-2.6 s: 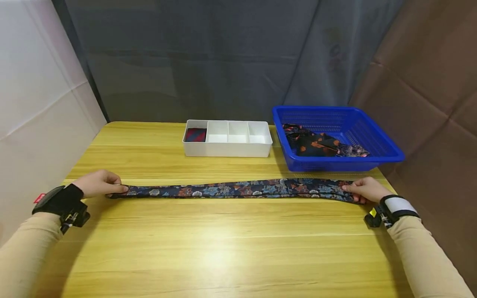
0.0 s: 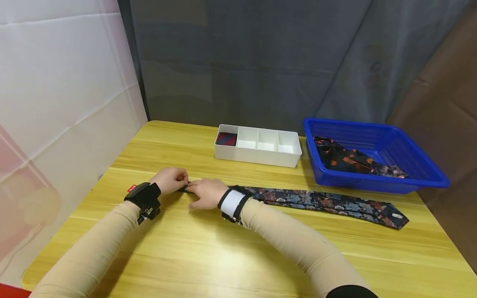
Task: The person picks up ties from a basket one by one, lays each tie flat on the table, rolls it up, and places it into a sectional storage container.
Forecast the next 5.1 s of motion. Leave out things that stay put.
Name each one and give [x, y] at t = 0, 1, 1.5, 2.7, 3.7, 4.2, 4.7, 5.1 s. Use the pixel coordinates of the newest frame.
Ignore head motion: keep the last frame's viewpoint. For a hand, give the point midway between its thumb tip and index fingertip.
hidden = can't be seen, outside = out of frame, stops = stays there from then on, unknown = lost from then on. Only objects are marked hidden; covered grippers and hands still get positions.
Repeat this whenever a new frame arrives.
navy tie with blue and red floral pattern: [294, 199] [299, 199] [303, 200] [298, 199] [308, 201] [304, 201] [277, 197] [276, 198]
left hand: [191, 183] [191, 176] [208, 180] [199, 190] [222, 187] [218, 191] [216, 194] [214, 195]
right hand: [192, 198] [194, 197] [219, 194] [214, 198] [227, 195] [226, 198] [294, 211] [335, 212]

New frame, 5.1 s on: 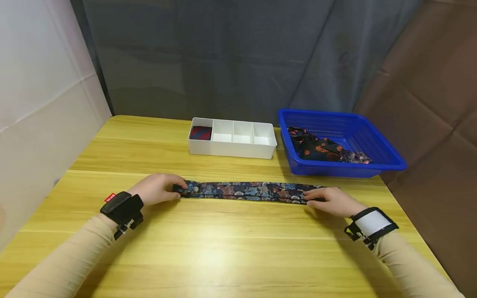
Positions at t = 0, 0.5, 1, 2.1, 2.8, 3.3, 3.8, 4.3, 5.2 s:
navy tie with blue and red floral pattern: [253, 191] [211, 190] [277, 193] [271, 189] [210, 189] [202, 186] [204, 184] [240, 193] [255, 192]
left hand: [190, 192] [189, 194] [186, 189] [221, 189] [209, 183] [199, 180] [213, 185] [229, 194] [233, 200]
right hand: [309, 201] [229, 197] [202, 199] [225, 196] [225, 195] [217, 194] [216, 195] [257, 199] [289, 205]

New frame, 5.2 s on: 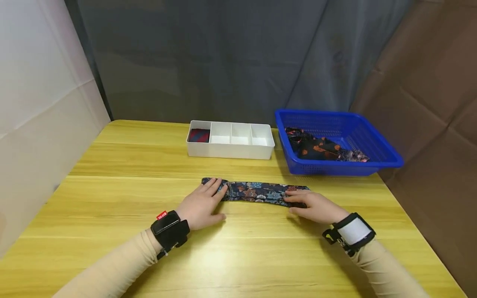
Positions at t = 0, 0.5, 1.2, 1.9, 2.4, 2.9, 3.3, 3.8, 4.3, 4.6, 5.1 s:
navy tie with blue and red floral pattern: [253, 192] [258, 190] [217, 191] [224, 188] [240, 185] [245, 187] [239, 188] [229, 187] [204, 191] [209, 195] [205, 199]
left hand: [232, 201] [225, 187] [206, 176] [226, 172] [243, 194] [247, 196] [230, 177] [220, 175] [211, 172] [216, 178] [211, 195]
right hand: [288, 205] [232, 202] [225, 190] [229, 185] [249, 187] [246, 194] [248, 198] [238, 196] [209, 195] [218, 199] [222, 198]

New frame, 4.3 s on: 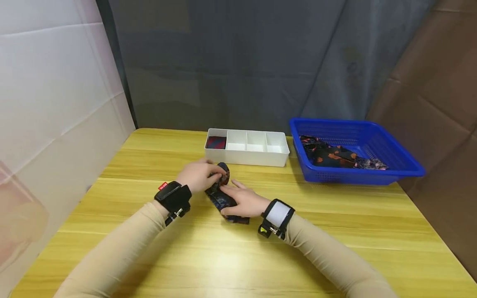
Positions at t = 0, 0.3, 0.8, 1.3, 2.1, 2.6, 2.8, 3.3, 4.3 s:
navy tie with blue and red floral pattern: [221, 194] [225, 198] [221, 202] [217, 199] [218, 192] [218, 195] [217, 196] [216, 193] [233, 142]
left hand: [228, 176] [233, 181] [227, 198] [227, 193] [225, 198] [225, 193] [224, 192] [220, 190] [237, 141]
right hand: [226, 198] [234, 202] [238, 201] [233, 210] [238, 193] [242, 200] stops

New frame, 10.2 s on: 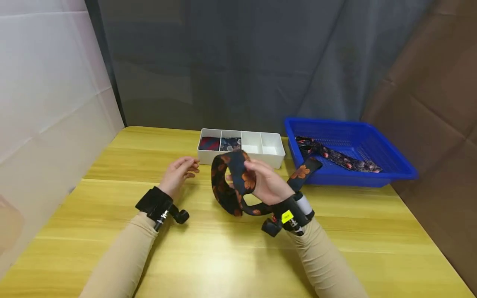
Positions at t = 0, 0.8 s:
dark tie with orange flowers: [237, 175] [250, 162]
left hand: [203, 161] [251, 192]
right hand: [244, 162] [270, 142]

